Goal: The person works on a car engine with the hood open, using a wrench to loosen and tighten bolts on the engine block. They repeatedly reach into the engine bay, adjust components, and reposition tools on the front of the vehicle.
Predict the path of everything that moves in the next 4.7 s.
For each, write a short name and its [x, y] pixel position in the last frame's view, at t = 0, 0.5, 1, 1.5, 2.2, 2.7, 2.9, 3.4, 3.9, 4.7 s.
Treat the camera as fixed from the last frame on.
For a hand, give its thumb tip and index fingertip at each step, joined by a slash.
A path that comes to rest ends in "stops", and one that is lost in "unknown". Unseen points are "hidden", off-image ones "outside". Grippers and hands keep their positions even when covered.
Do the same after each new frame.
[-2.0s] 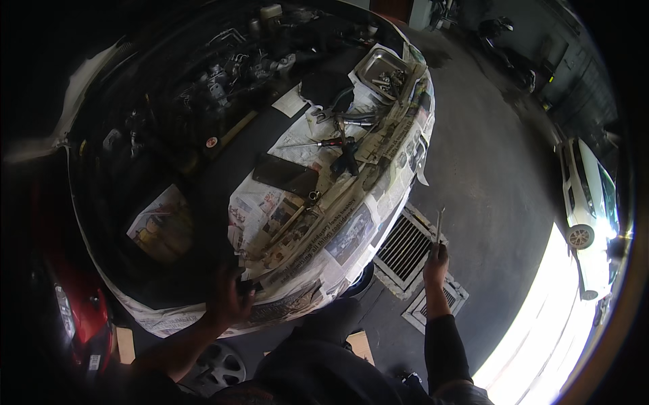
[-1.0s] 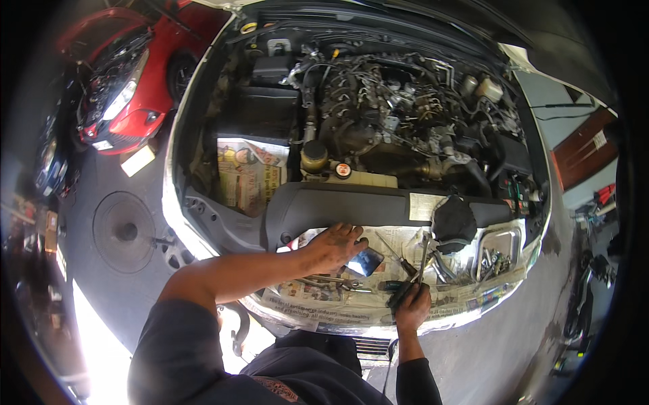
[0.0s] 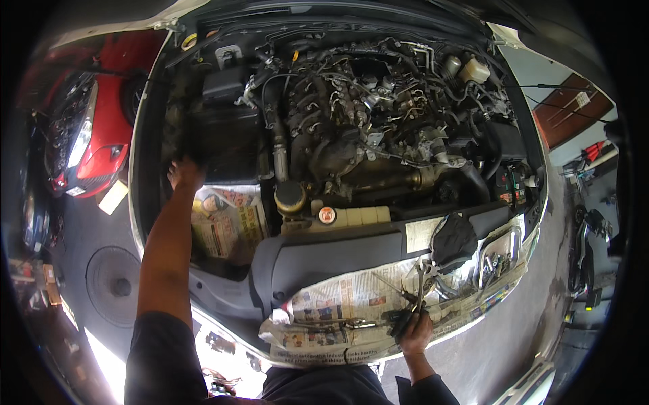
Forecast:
silver combination wrench: [421, 292] [426, 300] [419, 296] [405, 297] [412, 297] [429, 294] [440, 207] [377, 106] [376, 95] [359, 87]
left hand: [206, 166]/[185, 156] [211, 169]/[190, 153] [268, 194]/[242, 177] [281, 224]/[267, 213] [291, 228]/[288, 225] [296, 229]/[289, 229] [299, 231]/[294, 229] [302, 232]/[297, 231] stops
right hand: [414, 315]/[417, 312] [418, 319]/[418, 323] [416, 317]/[414, 318] [404, 323]/[406, 319] [406, 321]/[408, 323] [429, 313]/[427, 314] [451, 239]/[448, 241] [375, 109]/[380, 109] [376, 92]/[377, 99] [376, 51]/[371, 55]

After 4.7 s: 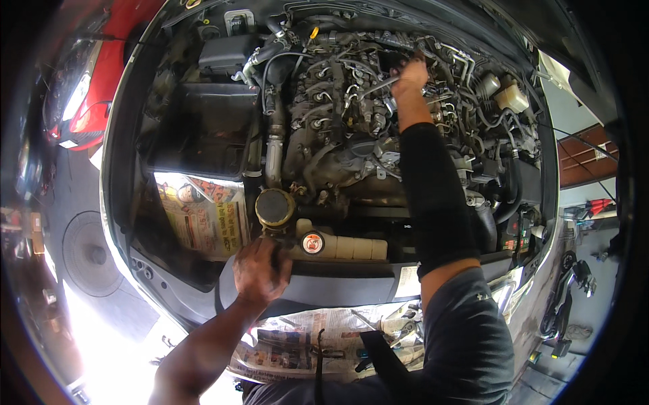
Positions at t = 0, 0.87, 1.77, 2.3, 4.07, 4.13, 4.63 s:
silver combination wrench: [383, 84] [390, 91] [385, 78] [385, 58] [385, 77] [385, 77] [386, 88]
right hand: [414, 47]/[406, 50] [423, 58]/[418, 57] [394, 41]/[394, 44] [402, 19]/[395, 17] [410, 43]/[407, 52] [409, 48]/[408, 61] [387, 75]/[390, 84]

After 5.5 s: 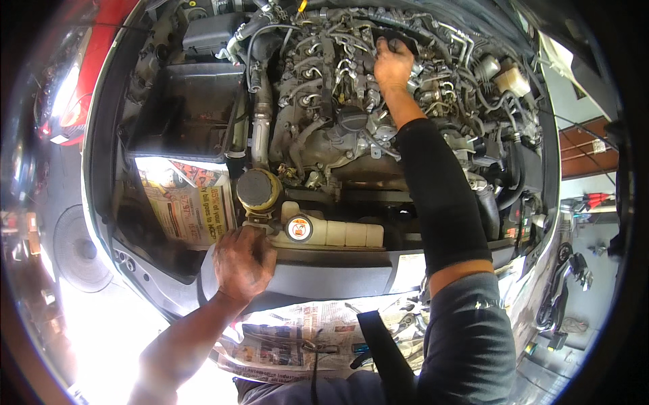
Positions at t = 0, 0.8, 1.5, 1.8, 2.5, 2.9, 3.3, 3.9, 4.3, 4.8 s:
silver combination wrench: [376, 53] [374, 51] [384, 44] [379, 40] [364, 42] [368, 41] [371, 38] [372, 40] [374, 40] [378, 53]
right hand: [379, 38]/[379, 48] [379, 31]/[382, 40] [390, 10]/[388, 13] [389, 4]/[383, 4] [385, 5]/[386, 3] [390, 0]/[391, 8] [381, 2]/[384, 8] [391, 5]/[384, 6] outside/[400, 3] [416, 26]/[403, 31]

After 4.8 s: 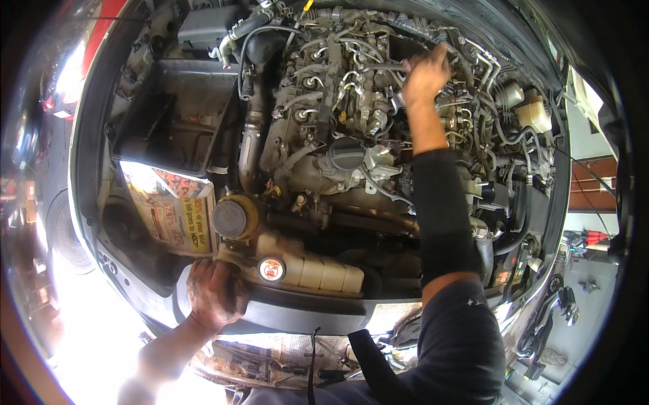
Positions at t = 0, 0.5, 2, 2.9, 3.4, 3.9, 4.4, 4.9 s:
silver combination wrench: [392, 67] [409, 41] [455, 227] [339, 374] [289, 357] [396, 198] [449, 79] [454, 79]
left hand: [239, 279]/[233, 273] [238, 279]/[233, 274] [236, 271]/[233, 265] [245, 260]/[233, 247] [293, 340]/[310, 319] [373, 222]/[353, 207] [453, 80]/[443, 71] [448, 84]/[434, 69]
right hand: [441, 42]/[425, 45] [450, 6]/[447, 6] [515, 183]/[510, 198] [316, 364]/[335, 373] [257, 396]/[272, 396] [387, 203]/[396, 181] [380, 211]/[388, 188] [382, 217]/[388, 199]

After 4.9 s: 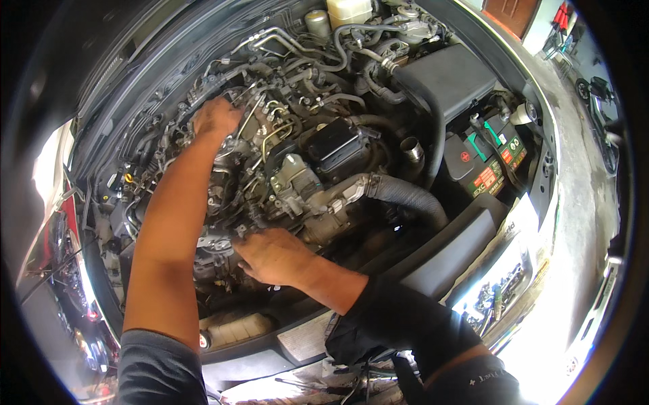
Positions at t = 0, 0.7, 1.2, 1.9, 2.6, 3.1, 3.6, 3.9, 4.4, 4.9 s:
silver combination wrench: [241, 96] [256, 91] [273, 94] [236, 99] [241, 92] [240, 100] [233, 105] stops
left hand: [237, 108]/[224, 111] [244, 111]/[235, 105] [275, 91]/[266, 92] [227, 92]/[212, 95] [234, 80]/[221, 80] [232, 97]/[222, 95] [235, 101]/[216, 102] [233, 102]/[212, 104] [234, 103]/[214, 106] [227, 106]/[211, 110]
right hand: [246, 265]/[243, 248] [245, 265]/[244, 251] [247, 265]/[246, 252] [247, 266]/[245, 251] [246, 273]/[242, 259] [247, 272]/[243, 259] [240, 265]/[240, 258] [233, 256]/[235, 255] [235, 253]/[237, 253] [244, 255]/[244, 254]

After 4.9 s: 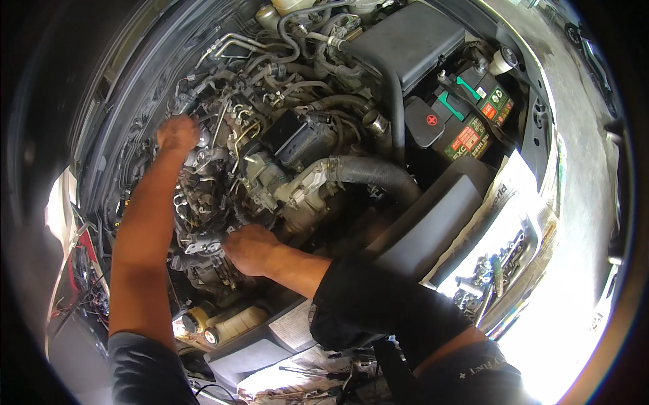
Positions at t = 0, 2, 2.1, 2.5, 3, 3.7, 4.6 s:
silver combination wrench: [203, 118] [228, 99] [229, 100] [235, 96] [236, 96] [232, 91] [215, 92]
left hand: [199, 119]/[186, 126] [233, 108]/[221, 101] [233, 109]/[222, 101] [231, 108]/[215, 93] [233, 106]/[217, 91] [229, 92]/[209, 89] [211, 97]/[200, 88]
right hand: [234, 254]/[235, 253] [238, 268]/[240, 262] [238, 269]/[240, 263] [239, 263]/[238, 259] [239, 265]/[240, 260] stops

